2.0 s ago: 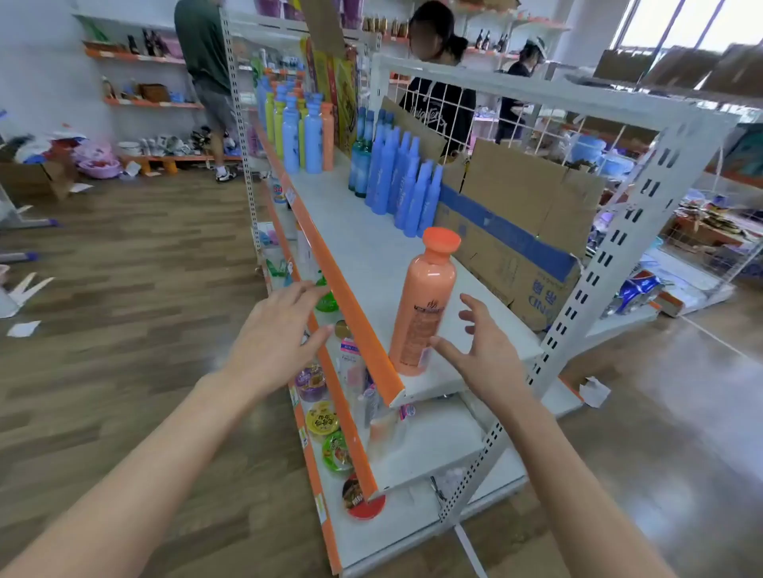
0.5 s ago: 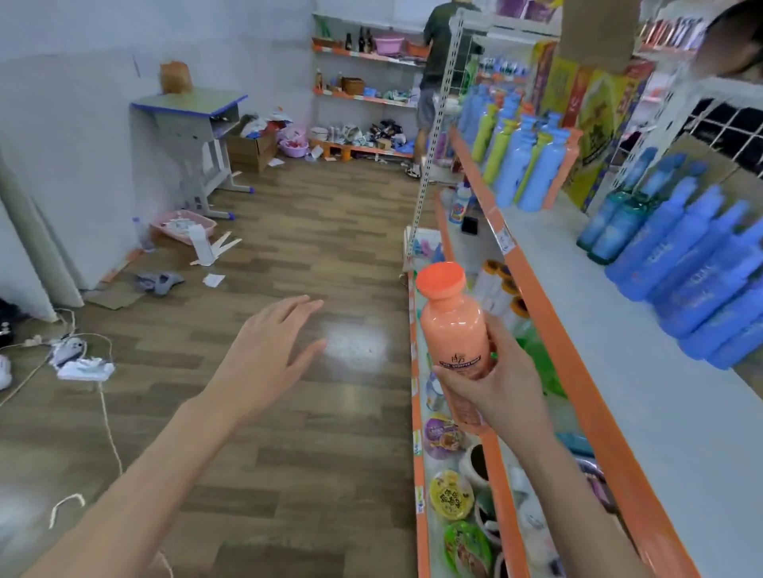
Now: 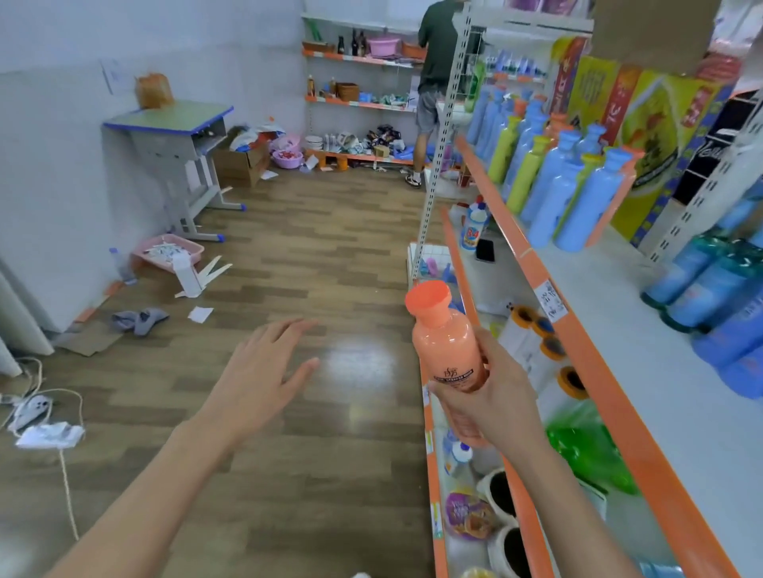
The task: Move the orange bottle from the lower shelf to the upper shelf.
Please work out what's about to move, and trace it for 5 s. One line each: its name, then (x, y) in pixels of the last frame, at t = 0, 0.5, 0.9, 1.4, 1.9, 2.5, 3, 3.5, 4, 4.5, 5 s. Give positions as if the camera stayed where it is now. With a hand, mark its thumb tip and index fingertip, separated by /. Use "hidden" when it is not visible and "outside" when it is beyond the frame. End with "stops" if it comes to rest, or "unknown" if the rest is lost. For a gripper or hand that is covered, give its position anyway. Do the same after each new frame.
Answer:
orange bottle: (451, 358) (416, 239) (387, 181) (394, 156) (413, 134) (415, 118) (438, 111) (451, 102) (452, 93) (467, 71) (511, 45)
left hand: (321, 356)/(317, 319) (327, 246)/(324, 224) (320, 187)/(321, 170) (342, 157)/(343, 145) (371, 133)/(370, 132) (380, 113)/(383, 116) (415, 107)/(421, 109) (450, 85)/(461, 82) (466, 76)/(473, 71) (485, 42)/(489, 41) (528, 6)/(529, 9)
right hand: (429, 386)/(451, 328) (403, 259)/(418, 227) (379, 200)/(389, 169) (386, 168)/(396, 149) (404, 144)/(414, 128) (406, 125)/(418, 115) (430, 117)/(443, 105) (441, 104)/(459, 98) (445, 94)/(462, 93) (472, 90)/(488, 77) (515, 81)/(532, 68)

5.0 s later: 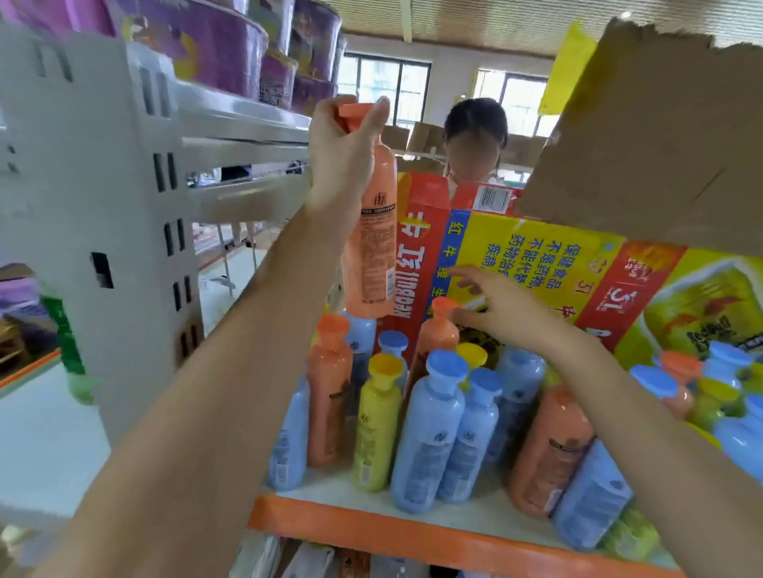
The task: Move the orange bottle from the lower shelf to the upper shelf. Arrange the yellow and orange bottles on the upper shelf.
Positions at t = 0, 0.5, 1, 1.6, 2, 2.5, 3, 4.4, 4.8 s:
orange bottle: (370, 220) (365, 211) (348, 226) (329, 286) (323, 299) (326, 303) (331, 296) stops
yellow bottle: (309, 318) (309, 318) (309, 318) (309, 318) (309, 318) (309, 318) (309, 318) (314, 309) (350, 279)
blue bottle: (360, 346) (360, 346) (360, 346) (360, 346) (360, 346) (360, 346) (360, 346) (364, 322) (398, 274)
left hand: (386, 99)/(363, 105) (376, 124)/(358, 122) (352, 153)/(338, 148) (347, 250)/(327, 241) (335, 282)/(318, 266) (332, 279)/(320, 264) (327, 272)/(318, 259) (332, 286)/(322, 272) (372, 236)/(360, 212)
right hand: (441, 310)/(440, 262) (420, 291)/(409, 255) (397, 314)/(370, 275) (384, 317)/(357, 288) (380, 310)/(358, 288) (381, 310)/(358, 289) (381, 310)/(358, 286) (360, 294)/(346, 277) (400, 236)/(382, 217)

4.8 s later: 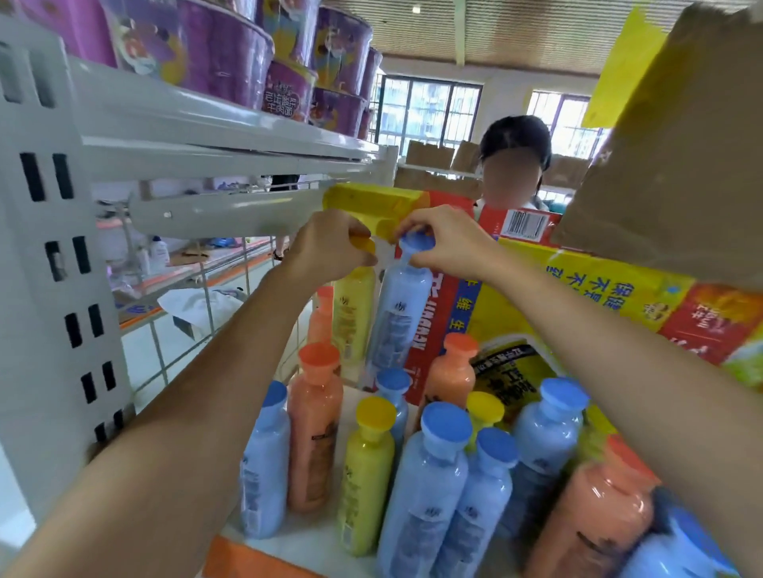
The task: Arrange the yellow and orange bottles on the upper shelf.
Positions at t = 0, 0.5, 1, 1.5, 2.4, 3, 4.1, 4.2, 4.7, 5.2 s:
yellow bottle: (353, 304) (416, 252) (497, 244) (529, 266) (588, 274) outside outside outside outside outside
blue bottle: (401, 304) (473, 260) (534, 336) (520, 372) (529, 364) stops
left hand: (379, 257)/(369, 231) (448, 203)/(442, 169) (525, 173)/(519, 146) (554, 193)/(545, 173) (615, 180)/(604, 168) outside outside outside outside outside
right hand: (410, 260)/(392, 237) (494, 211)/(477, 185) (547, 292)/(532, 263) (527, 348)/(516, 315) (589, 333)/(579, 300) outside outside outside outside outside

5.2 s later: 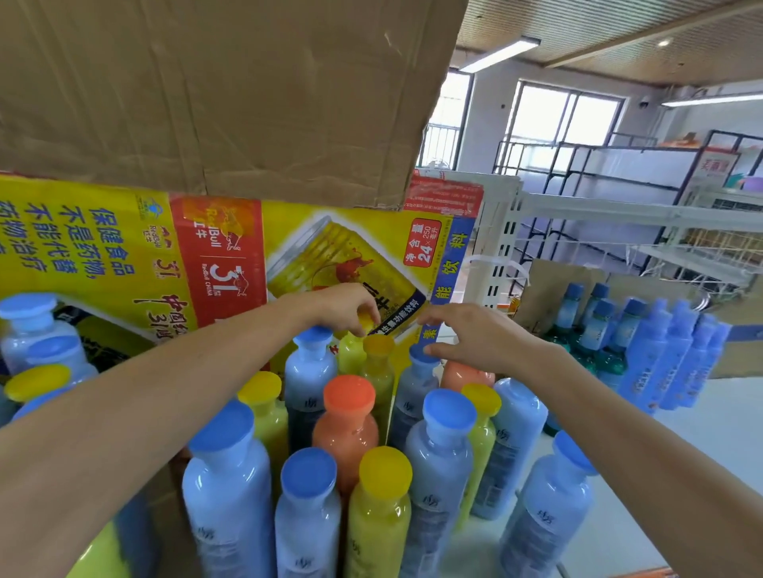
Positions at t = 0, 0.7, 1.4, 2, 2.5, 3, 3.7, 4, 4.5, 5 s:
orange bottle: (346, 431) (346, 431) (339, 420) (356, 373) (384, 266) (290, 219) outside outside outside outside
orange bottle: (465, 377) (465, 377) (461, 361) (476, 329) (502, 227) (395, 202) outside outside outside outside
left hand: (365, 332)/(381, 319) (387, 305)/(399, 290) (371, 423)/(385, 381) (387, 322)/(412, 289) (420, 137)/(451, 113) outside outside outside outside outside
right hand: (419, 343)/(413, 315) (455, 342)/(448, 311) (463, 349)/(446, 324) (492, 279)/(463, 251) (533, 120)/(495, 85) (414, 54)/outside outside outside outside outside

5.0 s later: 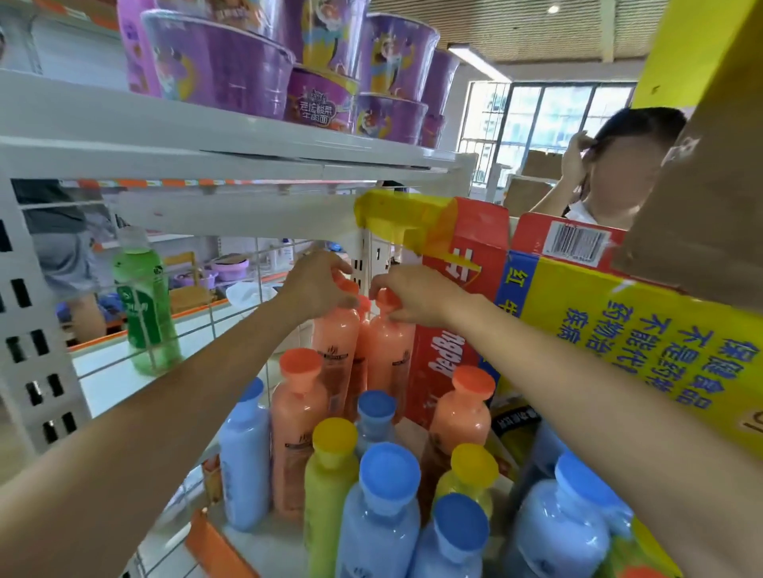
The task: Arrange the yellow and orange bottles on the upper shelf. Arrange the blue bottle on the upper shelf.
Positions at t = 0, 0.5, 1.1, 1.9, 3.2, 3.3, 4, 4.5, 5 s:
orange bottle: (335, 343) (330, 356) (331, 356) (320, 350) stops
orange bottle: (387, 352) (388, 361) (389, 360) (393, 368) stops
blue bottle: (244, 459) (244, 459) (244, 459) (244, 459) (214, 394) (206, 382) outside outside hidden
blue bottle: (376, 420) (376, 420) (376, 420) (376, 420) (385, 332) (383, 311) outside hidden hidden
left hand: (362, 301)/(352, 269) (348, 330)/(346, 299) (340, 319)/(342, 309) (246, 347)/(271, 332) (230, 288)/(222, 259) (218, 268)/(215, 238) (59, 515)/outside unknown
right hand: (387, 314)/(371, 293) (385, 321)/(373, 300) (398, 316)/(378, 300) (372, 395)/(339, 365) (402, 247)/(374, 214) (399, 214)/(372, 175) (336, 561)/(228, 448) unknown

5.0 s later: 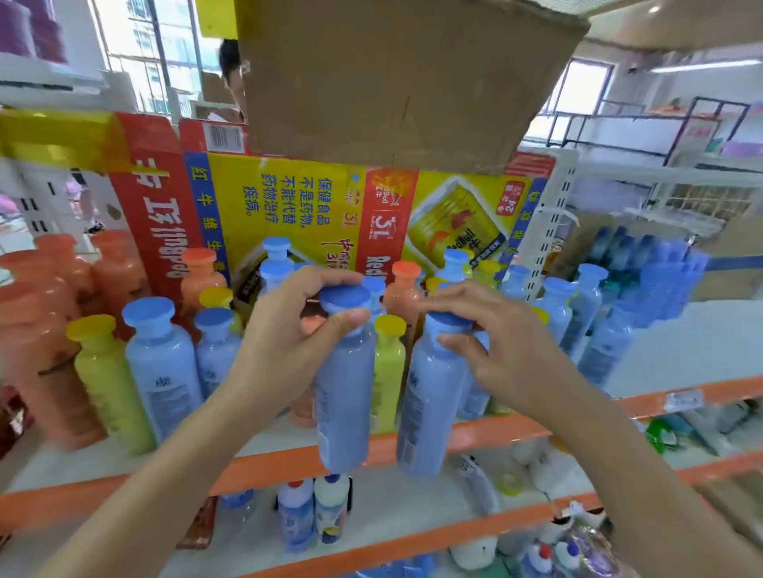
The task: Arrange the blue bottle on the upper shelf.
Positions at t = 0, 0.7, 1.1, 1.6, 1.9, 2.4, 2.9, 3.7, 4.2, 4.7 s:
blue bottle: (345, 381) (457, 203) (432, 171) (409, 230) (404, 244) (390, 267) (393, 267) (396, 262) (413, 251) (413, 251)
blue bottle: (432, 396) (516, 218) (478, 177) (441, 230) (431, 246) (425, 264) (426, 267) (420, 267) (429, 261) (429, 261)
left hand: (373, 307)/(369, 278) (483, 101)/(476, 100) (448, 98)/(442, 88) (423, 196)/(418, 182) (408, 221)/(407, 207) (399, 259)/(394, 243) (398, 258)/(399, 248) (398, 251)/(398, 246) (416, 234)/(415, 230) (425, 283)/(418, 262)
right hand: (442, 333)/(407, 304) (538, 145)/(508, 120) (490, 137)/(477, 114) (438, 208)/(427, 190) (425, 229)/(417, 214) (419, 254)/(409, 238) (425, 262)/(416, 246) (424, 248)/(413, 246) (449, 229)/(436, 228) (453, 272)/(437, 250)

